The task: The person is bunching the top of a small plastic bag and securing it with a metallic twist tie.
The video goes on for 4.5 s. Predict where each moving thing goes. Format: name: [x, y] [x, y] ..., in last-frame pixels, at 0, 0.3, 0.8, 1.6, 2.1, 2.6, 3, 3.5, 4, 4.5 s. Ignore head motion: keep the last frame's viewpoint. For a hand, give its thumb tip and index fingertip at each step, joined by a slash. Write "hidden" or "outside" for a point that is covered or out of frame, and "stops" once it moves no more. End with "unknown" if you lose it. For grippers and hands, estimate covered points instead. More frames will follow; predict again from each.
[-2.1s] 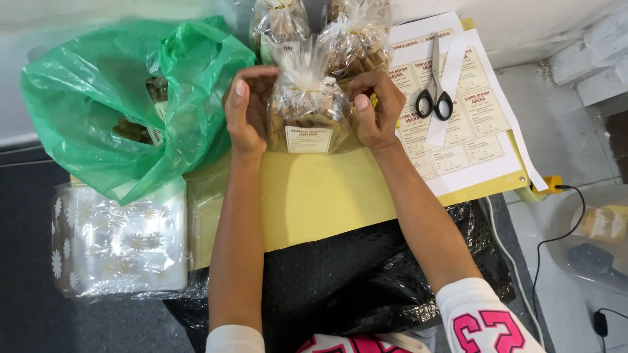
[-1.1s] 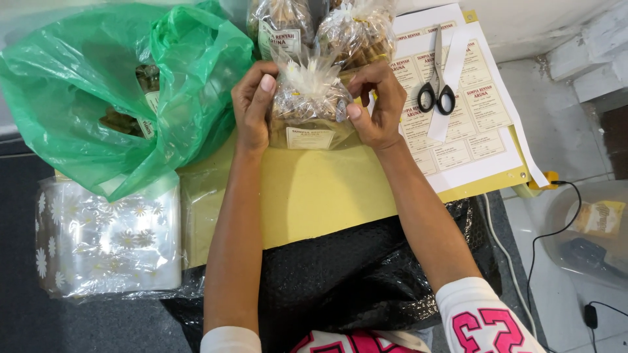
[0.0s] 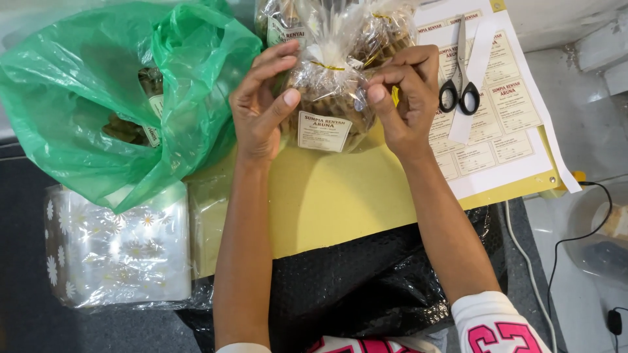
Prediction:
clear daisy-print snack bag with label and gold twist tie: [329, 103] [333, 100] [339, 100] [339, 96] [337, 97] [337, 99] [337, 98] [340, 93] [338, 100] [337, 105]
left hand: [298, 94]/[290, 65] [301, 91]/[300, 86] [310, 91]/[304, 84] [320, 117]/[294, 76] [301, 97]/[297, 85] [303, 93]/[300, 92] [313, 93]/[319, 100] [327, 77]/[324, 79] [313, 90]/[311, 87] [339, 127]/[314, 62]
right hand: [375, 86]/[367, 84] [379, 66]/[377, 70] [365, 105]/[379, 86] [370, 86]/[378, 80] [374, 80]/[378, 81] [375, 81]/[379, 86] [373, 84]/[377, 90] [368, 87]/[372, 87] [390, 81]/[373, 85] [383, 69]/[388, 78]

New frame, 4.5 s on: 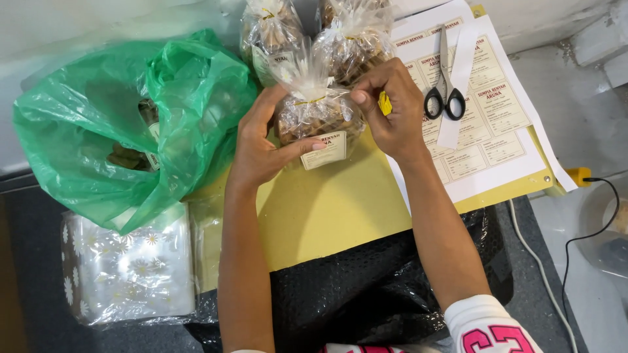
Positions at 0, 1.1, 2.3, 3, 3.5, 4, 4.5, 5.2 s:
clear daisy-print snack bag with label and gold twist tie: [317, 124] [319, 125] [317, 140] [320, 128] [322, 157] [318, 137] [319, 136] [319, 130]
left hand: [321, 144]/[293, 86] [324, 148]/[303, 94] [322, 160]/[308, 113] [321, 157]/[301, 98] [296, 150]/[304, 140] [268, 115]/[270, 122] [280, 125]/[284, 116] [267, 109]/[272, 108]
right hand: [356, 88]/[363, 96] [359, 86]/[358, 89] [344, 127]/[344, 119] [356, 87]/[354, 89] [338, 111]/[341, 109] [369, 100]/[347, 97] [360, 93]/[355, 95] [363, 88]/[360, 92]

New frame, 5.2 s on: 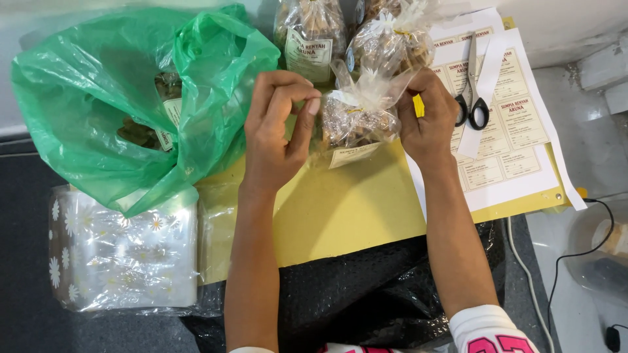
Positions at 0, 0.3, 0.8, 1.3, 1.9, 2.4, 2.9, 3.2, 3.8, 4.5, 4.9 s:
clear daisy-print snack bag with label and gold twist tie: [357, 126] [360, 126] [358, 125] [356, 122] [355, 117] [365, 116] [371, 114] [373, 118] [367, 121] stops
left hand: [314, 97]/[319, 96] [337, 117]/[334, 103] [319, 100]/[321, 104] [317, 110]/[319, 101] [305, 100]/[305, 106] [341, 114]/[344, 95] [356, 123]/[355, 107] [359, 123]/[351, 90] [367, 135]/[344, 72] [359, 145]/[336, 82] [364, 149]/[340, 96]
right hand: [403, 87]/[399, 90] [404, 85]/[405, 84] [397, 126]/[404, 97] [393, 103]/[394, 100] [405, 88]/[404, 89] [415, 104]/[416, 95] [414, 97]/[411, 95] [434, 84]/[422, 85] [410, 86]/[409, 86] [403, 103]/[406, 94] [412, 90]/[414, 91]

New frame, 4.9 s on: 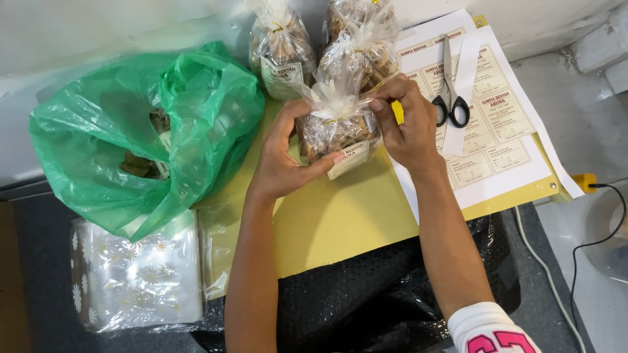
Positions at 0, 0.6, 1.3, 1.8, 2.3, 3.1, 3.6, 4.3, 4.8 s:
left hand: [340, 158]/[310, 112] [337, 169]/[323, 122] [339, 168]/[326, 116] [341, 164]/[326, 112] [336, 164]/[320, 117] [334, 158]/[311, 109] [335, 152]/[311, 102] [333, 149]/[308, 102] [331, 147]/[306, 98]
right hand: [377, 99]/[379, 100] [369, 121]/[366, 114] [366, 111]/[371, 106] [370, 126]/[371, 117] [381, 100]/[379, 102] [365, 124]/[376, 110] [371, 95]/[378, 95] [362, 116]/[363, 111] [375, 101]/[378, 98]

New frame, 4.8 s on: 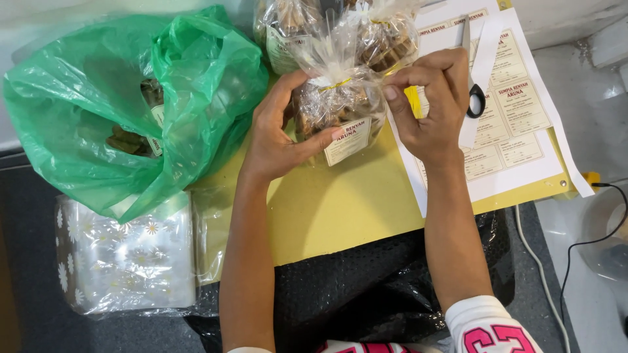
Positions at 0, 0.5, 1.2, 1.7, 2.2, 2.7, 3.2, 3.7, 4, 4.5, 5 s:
clear daisy-print snack bag with label and gold twist tie: [339, 114] [331, 112] [332, 111] [343, 115] [339, 116] [343, 120] [341, 115] [322, 101] [323, 103] [307, 98] [292, 123]
left hand: [339, 130]/[315, 74] [339, 129]/[315, 72] [344, 140]/[311, 73] [338, 125]/[329, 112] [332, 132]/[330, 116] [334, 118]/[331, 117] [346, 140]/[314, 64] [316, 123]/[268, 61] [305, 114]/[269, 69] [353, 115]/[252, 68] [250, 135]/[275, 43]
right hand: [391, 81]/[395, 78] [356, 104]/[368, 103] [366, 103]/[375, 104] [367, 117]/[384, 91] [369, 104]/[371, 90] [380, 101]/[377, 99] [435, 85]/[416, 48] [373, 136]/[382, 55] [346, 144]/[355, 55] [328, 143]/[340, 78] [343, 112]/[352, 68]

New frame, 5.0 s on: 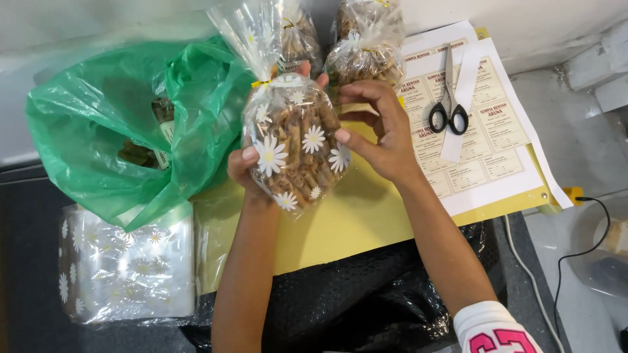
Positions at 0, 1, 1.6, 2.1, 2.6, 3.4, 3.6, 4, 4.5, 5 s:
clear daisy-print snack bag with label and gold twist tie: [294, 139] [302, 140] [302, 142] [298, 141] [309, 150] [349, 135] [345, 135] [349, 133] [348, 135] [331, 159]
left hand: [257, 149]/[280, 69] [286, 135]/[285, 124] [288, 133]/[291, 121] [282, 148]/[273, 105] [256, 137]/[292, 106] [321, 164]/[304, 138] [314, 167]/[298, 145] [317, 166]/[303, 140] [328, 179]/[303, 117] [341, 198]/[330, 181]
right hand: [340, 130]/[347, 92] [331, 198]/[338, 112] [310, 199]/[316, 128] [316, 206]/[325, 130] [324, 167]/[332, 162] [352, 144]/[403, 98] [346, 147]/[390, 99] [359, 142]/[388, 101] [365, 137]/[386, 92] [391, 166]/[380, 126]

